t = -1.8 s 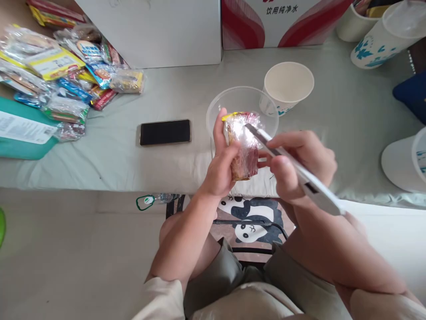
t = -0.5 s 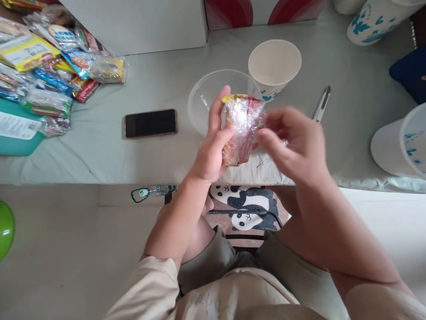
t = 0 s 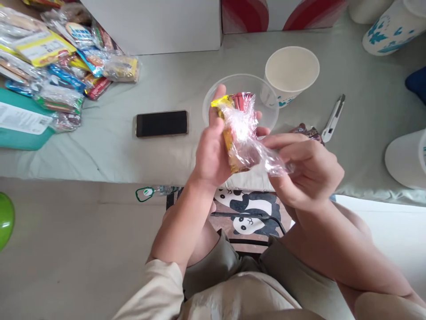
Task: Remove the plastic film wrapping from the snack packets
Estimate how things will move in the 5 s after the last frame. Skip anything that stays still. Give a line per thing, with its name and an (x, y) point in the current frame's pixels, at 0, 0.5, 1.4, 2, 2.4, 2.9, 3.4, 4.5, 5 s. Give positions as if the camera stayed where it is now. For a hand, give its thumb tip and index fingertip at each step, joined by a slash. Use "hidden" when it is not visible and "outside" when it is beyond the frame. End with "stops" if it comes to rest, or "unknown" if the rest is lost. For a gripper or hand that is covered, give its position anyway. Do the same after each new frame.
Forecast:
yellow and red snack packets: (238, 132) (235, 142) (233, 136) (243, 132) (270, 128) (301, 125) (314, 49) (229, 89) (229, 89)
clear plastic film: (250, 140) (237, 170) (261, 116) (259, 109) (289, 108) (248, 113) (177, 90) (153, 86) (244, 123)
clear plastic bowl: (240, 107) (240, 107) (240, 107) (240, 107) (240, 107) (240, 107) (240, 107) (224, 71) (233, 73)
left hand: (221, 110)/(221, 84) (238, 118)/(239, 102) (234, 112)/(245, 110) (240, 105)/(260, 102) unknown

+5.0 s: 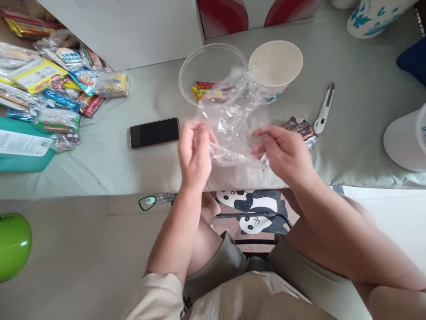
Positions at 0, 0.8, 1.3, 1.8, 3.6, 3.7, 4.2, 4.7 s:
clear plastic film: (230, 124) (244, 145) (245, 140) (243, 134) (300, 164) (285, 169) (203, 146) (232, 146)
left hand: (202, 128)/(205, 131) (231, 167)/(235, 165) (216, 164)/(196, 170) (156, 121)/(167, 149) (260, 164)/(264, 149) (264, 162)/(256, 161) (189, 122)/(185, 136) (176, 152)/(158, 122)
right hand: (257, 135)/(252, 138) (285, 120)/(281, 124) (300, 114)/(303, 114) (323, 120)/(326, 114) (294, 107)/(282, 119) (293, 106)/(283, 111) (255, 136)/(256, 119) (298, 119)/(305, 114)

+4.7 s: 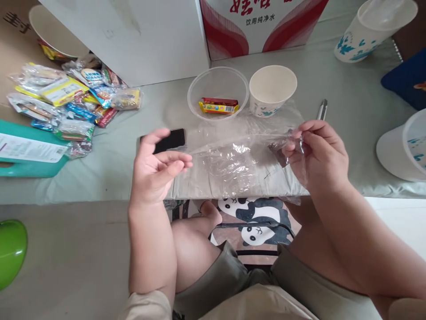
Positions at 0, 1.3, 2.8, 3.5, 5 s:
clear plastic film: (236, 156) (243, 208) (239, 173) (244, 171) (244, 160)
left hand: (186, 160)/(172, 133) (215, 150)/(213, 147) (215, 156)/(225, 154) (218, 155)/(220, 160) (250, 171)/(241, 152)
right hand: (295, 132)/(302, 128) (234, 199)/(235, 193) (253, 167)/(254, 143) (262, 161)/(254, 164) (249, 163)/(252, 161)

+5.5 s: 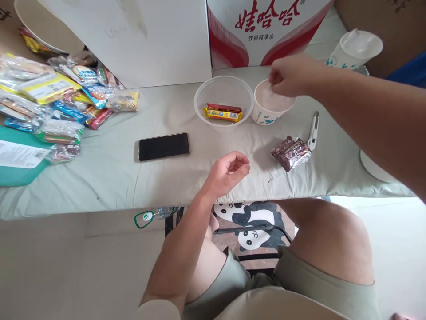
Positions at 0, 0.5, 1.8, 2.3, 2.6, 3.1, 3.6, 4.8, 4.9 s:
white utility knife: (313, 132) (313, 132) (311, 130) (261, 158) (257, 167) (298, 143) stops
brown cocoa snack packets: (291, 153) (291, 153) (226, 146) (242, 147) (222, 140) (233, 156) (245, 174) (233, 152) (222, 147)
clear plastic film: (292, 155) (292, 155) (227, 145) (243, 147) (222, 140) (235, 156) (255, 163) (234, 134) (226, 143)
left hand: (253, 167)/(248, 166) (251, 170)/(248, 172) (227, 147)/(227, 144) (236, 144)/(237, 137) (207, 133)/(217, 129) (220, 137)/(231, 136) (246, 154)/(253, 160) (228, 140)/(232, 137) (209, 135)/(222, 135)

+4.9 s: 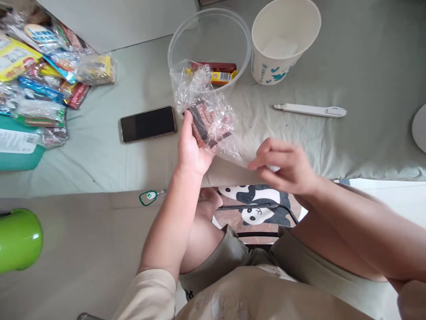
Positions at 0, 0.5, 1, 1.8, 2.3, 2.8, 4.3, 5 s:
brown cocoa snack packets: (210, 122) (235, 134) (247, 130) (258, 133) (303, 100) (206, 64) stops
clear plastic film: (212, 116) (239, 121) (240, 128) (252, 122) (180, 137) (164, 167) (243, 147) (250, 146)
left hand: (190, 105)/(208, 105) (239, 121)/(234, 115) (226, 120)/(253, 127) (254, 156)/(243, 141) (142, 126)/(151, 138) (128, 137)/(142, 162) (173, 107)/(175, 127) (190, 133)/(188, 143)
right hand: (258, 165)/(250, 171) (265, 144)/(263, 145) (250, 173)/(229, 173) (258, 143)/(251, 119) (308, 108)/(298, 88) (229, 63)/(232, 29) (288, 94)/(287, 119) (301, 94)/(299, 96)

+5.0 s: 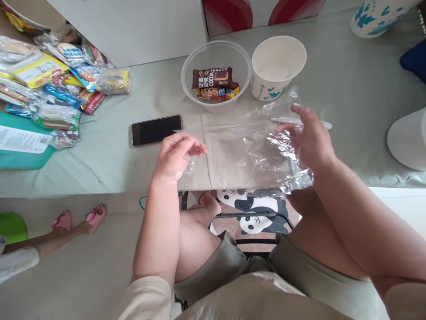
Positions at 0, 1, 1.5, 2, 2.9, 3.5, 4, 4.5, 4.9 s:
clear plastic film: (250, 151) (227, 144) (233, 139) (219, 143) (235, 149) (236, 152) (243, 141) (236, 132) (230, 138)
left hand: (199, 138)/(196, 147) (177, 141)/(188, 143) (181, 131)/(176, 115) (175, 134)/(181, 119) (191, 143)/(188, 129) (194, 146)/(192, 128) (196, 135)/(185, 116) (191, 135)/(182, 121) (196, 139)/(186, 123)
right hand: (293, 110)/(291, 111) (272, 148)/(273, 139) (281, 141)/(288, 114) (263, 145)/(266, 119) (261, 149)/(265, 140) (270, 143)/(275, 149) (275, 119)/(282, 128) (285, 126)/(297, 121) (278, 129)/(286, 117)

